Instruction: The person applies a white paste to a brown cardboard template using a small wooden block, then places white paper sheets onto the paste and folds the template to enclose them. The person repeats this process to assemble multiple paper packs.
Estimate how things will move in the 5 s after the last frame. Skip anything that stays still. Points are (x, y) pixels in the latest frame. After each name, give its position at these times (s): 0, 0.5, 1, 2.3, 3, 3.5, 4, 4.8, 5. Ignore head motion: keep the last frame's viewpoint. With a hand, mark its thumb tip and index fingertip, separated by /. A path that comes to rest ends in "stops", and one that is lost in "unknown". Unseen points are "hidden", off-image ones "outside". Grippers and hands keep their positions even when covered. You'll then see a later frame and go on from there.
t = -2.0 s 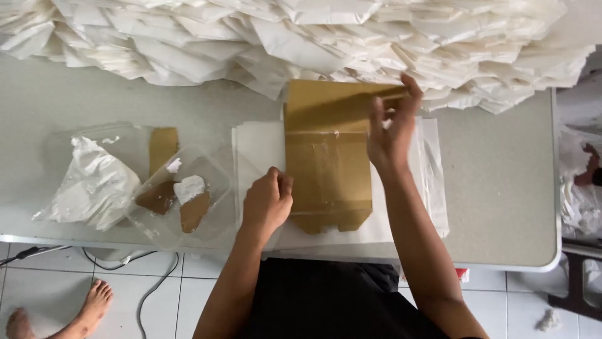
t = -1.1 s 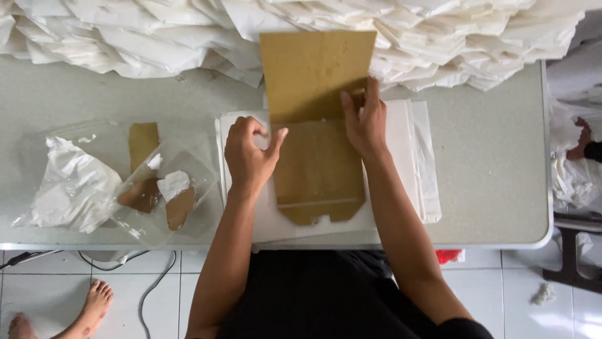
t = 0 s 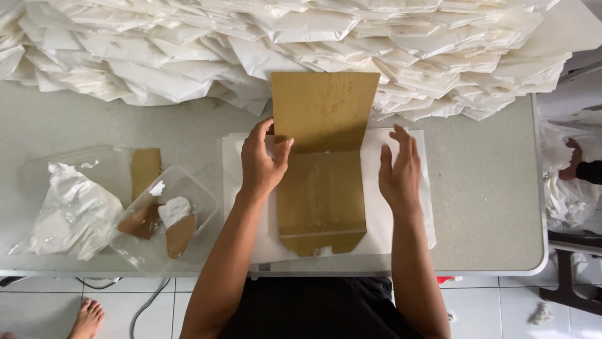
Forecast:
brown folding cardboard template: (322, 160) (324, 153) (322, 152) (320, 150) (324, 149) (318, 143) (311, 143) (319, 126) (319, 126)
white paper sheet: (376, 198) (376, 198) (376, 198) (394, 186) (388, 202) (349, 192) (343, 198) (346, 191) (345, 186)
left hand: (292, 139)/(276, 121) (294, 127)/(283, 124) (286, 125)/(279, 127) (280, 122)/(276, 125) (284, 121)/(278, 124) (283, 122)/(277, 123) (283, 122)/(275, 120) (325, 168)/(325, 160) (324, 169)/(326, 161)
right hand: (387, 147)/(394, 128) (384, 163)/(387, 143) (394, 174)/(426, 147) (399, 184)/(403, 184) (371, 187)/(377, 187) (330, 185)/(335, 189) (321, 187)/(323, 172) (364, 167)/(373, 152) (364, 153)/(371, 138)

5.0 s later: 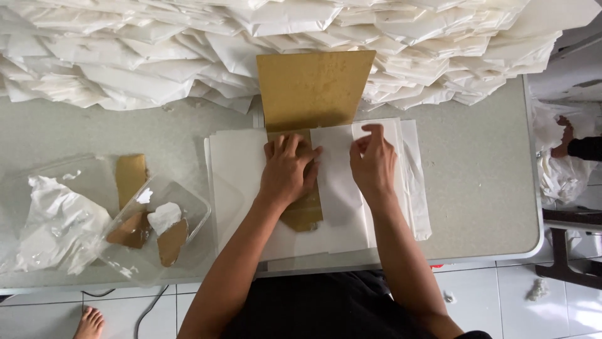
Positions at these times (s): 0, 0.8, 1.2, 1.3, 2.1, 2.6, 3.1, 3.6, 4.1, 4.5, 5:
white paper sheet: (337, 184) (338, 183) (340, 187) (339, 187) (342, 188) (338, 188) (323, 198) (314, 199) (312, 198) (324, 234) (330, 206)
small brown paste spreader: (171, 242) (171, 242) (171, 242) (171, 242) (171, 242) (171, 242) (171, 242) (164, 243) (191, 191) (321, 148) (356, 140)
left hand: (316, 165)/(317, 156) (315, 165)/(316, 155) (315, 164)/(318, 153) (314, 164)/(318, 154) (316, 161)/(317, 153) (314, 164)/(315, 155) (316, 163)/(312, 158) (317, 165)/(312, 161) (318, 163)/(313, 160) (311, 169)/(307, 153) (306, 152)/(300, 151)
right hand: (356, 145)/(363, 129) (363, 193)/(371, 175) (357, 134)/(365, 117) (358, 152)/(365, 136) (343, 143)/(355, 121) (295, 180)/(296, 156) (188, 257)/(176, 241) (171, 250)/(169, 248) (206, 193)/(199, 179) (319, 158)/(328, 161) (354, 146)/(360, 142)

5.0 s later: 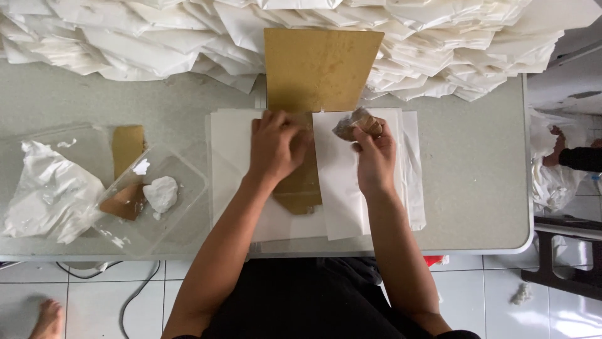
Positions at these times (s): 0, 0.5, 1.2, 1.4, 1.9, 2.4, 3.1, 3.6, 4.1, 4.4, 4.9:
white paper sheet: (339, 176) (339, 176) (339, 176) (339, 176) (336, 176) (330, 187) (330, 186) (331, 190) (331, 189) (332, 190) (330, 196)
small brown paste spreader: (357, 125) (317, 124) (311, 124) (334, 115) (344, 112) (312, 123) (308, 130) (306, 130) (311, 125) (311, 128) (309, 142)
left hand: (306, 136)/(300, 135) (280, 123)/(263, 98) (278, 125)/(268, 104) (277, 122)/(267, 101) (323, 170)/(327, 159) (323, 166)/(319, 165) (322, 165)/(318, 164) (324, 165)/(317, 166) (324, 164)/(317, 167) (326, 168)/(315, 170) (326, 170)/(313, 175)
right hand: (354, 131)/(361, 127) (313, 129)/(311, 125) (314, 127)/(303, 124) (330, 119)/(329, 114) (341, 117)/(347, 113) (321, 131)/(311, 123) (316, 131)/(307, 126) (313, 130)/(304, 128) (323, 132)/(318, 131) (324, 131)/(320, 132) (321, 143)/(312, 137)

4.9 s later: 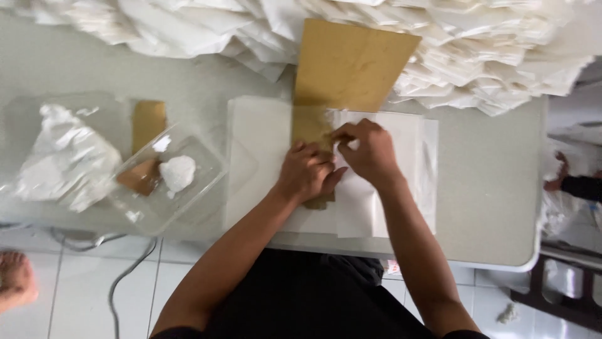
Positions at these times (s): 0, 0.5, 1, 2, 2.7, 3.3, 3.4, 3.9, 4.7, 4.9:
white paper sheet: (355, 192) (341, 174) (339, 172) (360, 178) stops
small brown paste spreader: (331, 137) (176, 184) (205, 146) (341, 129) (333, 148) (338, 133) (336, 120) (341, 124) (340, 143) (350, 145)
left hand: (346, 166)/(331, 171) (340, 163)/(331, 170) (343, 164)/(330, 170) (309, 111)/(293, 96) (310, 111)/(293, 96) (311, 110)/(294, 94) (311, 111)/(293, 94) (310, 107)/(295, 95) (310, 99)/(292, 97) (312, 97)/(294, 97)
right hand: (344, 140)/(336, 133) (189, 175)/(180, 184) (218, 150)/(214, 139) (344, 132)/(341, 135) (340, 148)/(339, 148) (341, 139)/(334, 134) (342, 124)/(334, 124) (348, 134)/(340, 125) (339, 146)/(330, 141) (344, 155)/(339, 145)

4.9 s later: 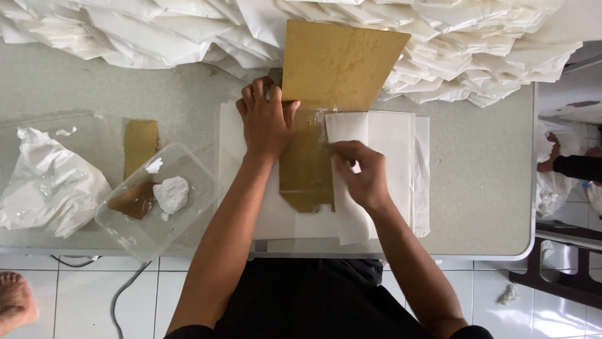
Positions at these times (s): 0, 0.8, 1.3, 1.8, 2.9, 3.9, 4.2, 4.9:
white paper sheet: (349, 200) (351, 182) (347, 182) (345, 182) (341, 179) (344, 182) (344, 182) (346, 194)
small brown paste spreader: (339, 148) (362, 142) (336, 134) (331, 125) (187, 200) (350, 128) (353, 141) (335, 150)
left hand: (297, 101)/(279, 101) (334, 198)/(337, 182) (331, 194)/(330, 186) (331, 191)/(329, 187) (334, 177)/(321, 183) (309, 150)/(308, 150) (309, 114)/(315, 109) (342, 116)/(353, 125)
right hand: (334, 159)/(328, 149) (359, 145)/(362, 143) (339, 139)/(333, 135) (333, 130)/(326, 129) (205, 191)/(188, 195) (343, 135)/(356, 135) (357, 148)/(353, 149) (335, 157)/(334, 159)

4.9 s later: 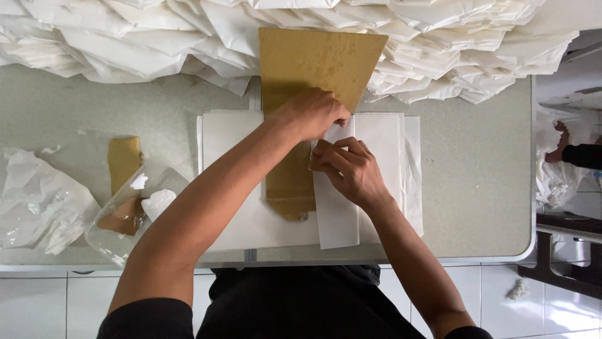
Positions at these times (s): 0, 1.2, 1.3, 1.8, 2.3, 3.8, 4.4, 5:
white paper sheet: (334, 198) (336, 207) (335, 207) (335, 202) (334, 156) (334, 206) (333, 174) (321, 182)
small brown paste spreader: (320, 154) (308, 152) (303, 150) (307, 140) (312, 180) (314, 164) (327, 187) (184, 225)
left hand: (327, 118)/(339, 127) (323, 128)/(341, 126) (323, 127)/(340, 126) (325, 127)/(340, 128) (325, 125)/(341, 126) (323, 124)/(341, 127) (321, 131)/(341, 124) (260, 114)/(256, 122)
right hand: (320, 161)/(319, 164) (314, 155)/(306, 152) (311, 150)/(305, 149) (313, 137)/(306, 138) (323, 184)/(308, 180) (332, 171)/(312, 166) (343, 194)/(322, 186) (191, 221)/(180, 224)

